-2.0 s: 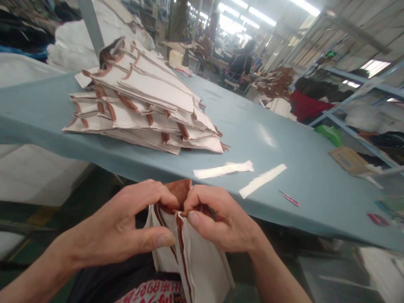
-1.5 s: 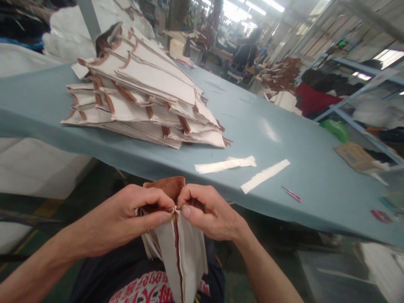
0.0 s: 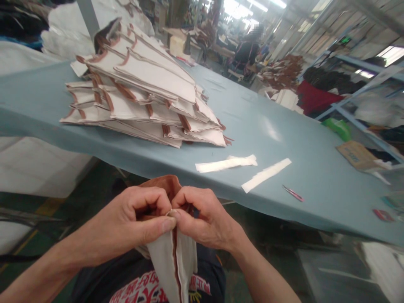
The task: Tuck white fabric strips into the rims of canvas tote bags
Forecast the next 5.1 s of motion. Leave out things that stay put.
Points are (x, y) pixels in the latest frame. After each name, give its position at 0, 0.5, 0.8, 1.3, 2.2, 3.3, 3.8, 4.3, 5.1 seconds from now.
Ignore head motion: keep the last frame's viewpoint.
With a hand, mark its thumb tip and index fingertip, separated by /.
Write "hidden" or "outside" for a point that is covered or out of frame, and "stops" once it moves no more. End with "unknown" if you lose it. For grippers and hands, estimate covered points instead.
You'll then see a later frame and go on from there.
white canvas tote bag with brown lining: (173, 244) (171, 244) (167, 245) (163, 243) (158, 242) (162, 242) (165, 239) (161, 241) (164, 239)
left hand: (174, 219)/(154, 231) (172, 218)/(158, 232) (163, 219)/(154, 232) (161, 220)/(153, 237) (155, 223)/(151, 237) (158, 219)/(154, 238) (166, 213)/(162, 229) (161, 219)/(147, 241) (163, 214)/(154, 231)
right hand: (167, 214)/(179, 220) (174, 214)/(175, 223) (167, 217)/(170, 221) (162, 217)/(165, 223) (161, 219)/(164, 224) (158, 221)/(165, 224) (177, 204)/(174, 219) (170, 217)/(171, 223) (169, 206)/(170, 214)

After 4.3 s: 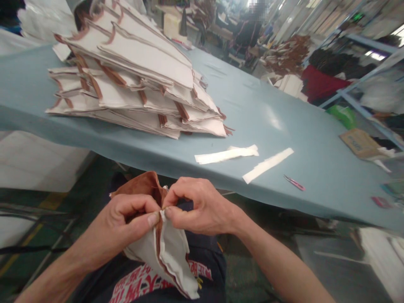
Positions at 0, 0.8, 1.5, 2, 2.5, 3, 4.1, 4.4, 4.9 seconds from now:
white canvas tote bag with brown lining: (159, 236) (163, 233) (158, 238) (153, 243) (160, 235) (162, 235) (154, 242) (154, 240) (164, 239)
left hand: (158, 213)/(145, 235) (161, 208)/(153, 225) (151, 211)/(134, 227) (147, 219)/(126, 238) (141, 207)/(146, 219) (140, 215)/(142, 229) (145, 219)/(137, 239) (148, 216)/(131, 237) (156, 216)/(141, 241)
right hand: (168, 210)/(169, 218) (167, 200)/(168, 207) (151, 223)/(163, 214) (135, 232)/(157, 225) (155, 211)/(160, 214) (153, 221)/(163, 217) (160, 226)/(163, 228) (154, 222)/(157, 227) (170, 226)/(164, 235)

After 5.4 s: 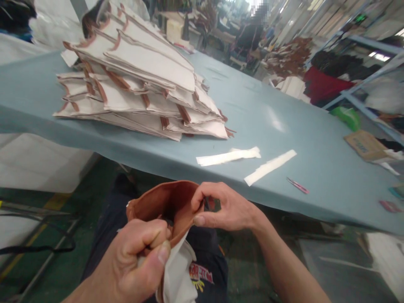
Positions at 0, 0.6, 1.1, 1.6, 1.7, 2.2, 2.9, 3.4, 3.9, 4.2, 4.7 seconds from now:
white canvas tote bag with brown lining: (175, 242) (156, 247) (171, 243) (170, 227) (170, 226) (168, 220) (166, 231) (165, 222) (158, 226) (158, 231) (162, 234)
left hand: (164, 234)/(138, 266) (138, 211)/(103, 241) (168, 201)/(162, 208) (168, 186)/(162, 199) (166, 185)/(161, 199) (163, 198)/(167, 212) (170, 205)/(163, 222) (150, 203)/(153, 218) (147, 199)/(140, 216) (153, 202)/(146, 222) (161, 206)/(148, 228)
right hand: (187, 223)/(194, 213) (182, 215)/(186, 214) (164, 206)/(185, 200) (152, 195)/(181, 190) (154, 192)/(180, 190) (162, 205)/(176, 201) (152, 215)/(176, 207) (162, 201)/(152, 193) (153, 199)/(155, 202) (155, 201)/(164, 213) (175, 200)/(169, 210)

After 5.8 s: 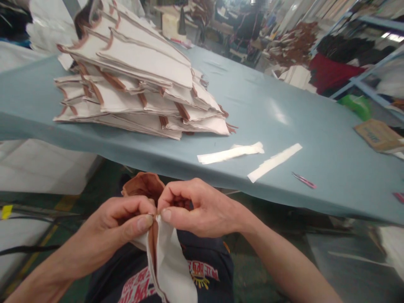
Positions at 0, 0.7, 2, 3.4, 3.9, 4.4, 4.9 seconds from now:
left hand: (155, 216)/(145, 236) (157, 216)/(149, 235) (160, 222)/(150, 241) (166, 220)/(146, 231) (163, 215)/(144, 227) (163, 214)/(145, 228) (167, 216)/(142, 226)
right hand: (159, 225)/(165, 220) (151, 240)/(166, 218) (158, 226)/(164, 227) (163, 215)/(168, 222) (164, 206)/(169, 213) (167, 214)/(167, 217) (166, 210)/(166, 216)

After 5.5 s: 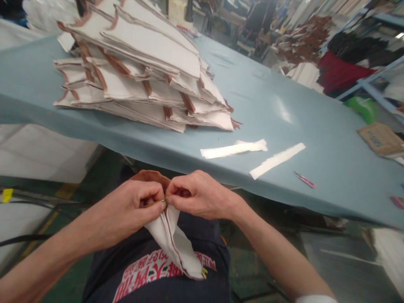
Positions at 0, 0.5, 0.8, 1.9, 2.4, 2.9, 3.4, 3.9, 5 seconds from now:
white canvas tote bag with brown lining: (167, 225) (171, 219) (170, 221) (169, 219) (164, 219) (163, 211) (174, 226) (170, 224) (163, 230)
left hand: (166, 206)/(146, 216) (174, 197)/(160, 214) (168, 200)/(160, 217) (157, 198)/(163, 209) (158, 197)/(152, 214) (160, 197)/(163, 208) (153, 205)/(162, 205) (146, 211)/(164, 216) unknown
right hand: (171, 200)/(173, 207) (175, 197)/(176, 197) (176, 201)/(177, 201) (168, 196)/(171, 197) (164, 197)/(166, 188) (161, 202)/(155, 173) (165, 208)/(179, 210) (168, 208)/(173, 211) (154, 211)/(174, 216)

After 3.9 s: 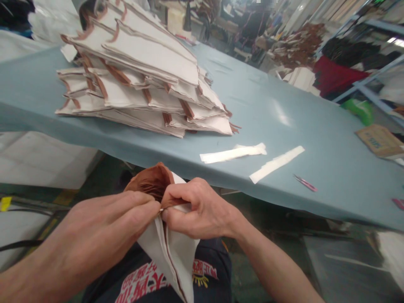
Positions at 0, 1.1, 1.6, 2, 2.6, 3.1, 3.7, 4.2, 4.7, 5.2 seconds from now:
white canvas tote bag with brown lining: (169, 233) (162, 240) (163, 243) (164, 240) (153, 224) (151, 219) (158, 229) (159, 231) (169, 232) (180, 237)
right hand: (167, 216)/(173, 219) (154, 220)/(174, 224) (163, 224)/(168, 233) (156, 220)/(170, 222) (157, 215)/(158, 212) (161, 210)/(148, 210) (165, 222)/(164, 203) (161, 210)/(168, 219) (155, 245)/(179, 227) (183, 218)/(189, 226)

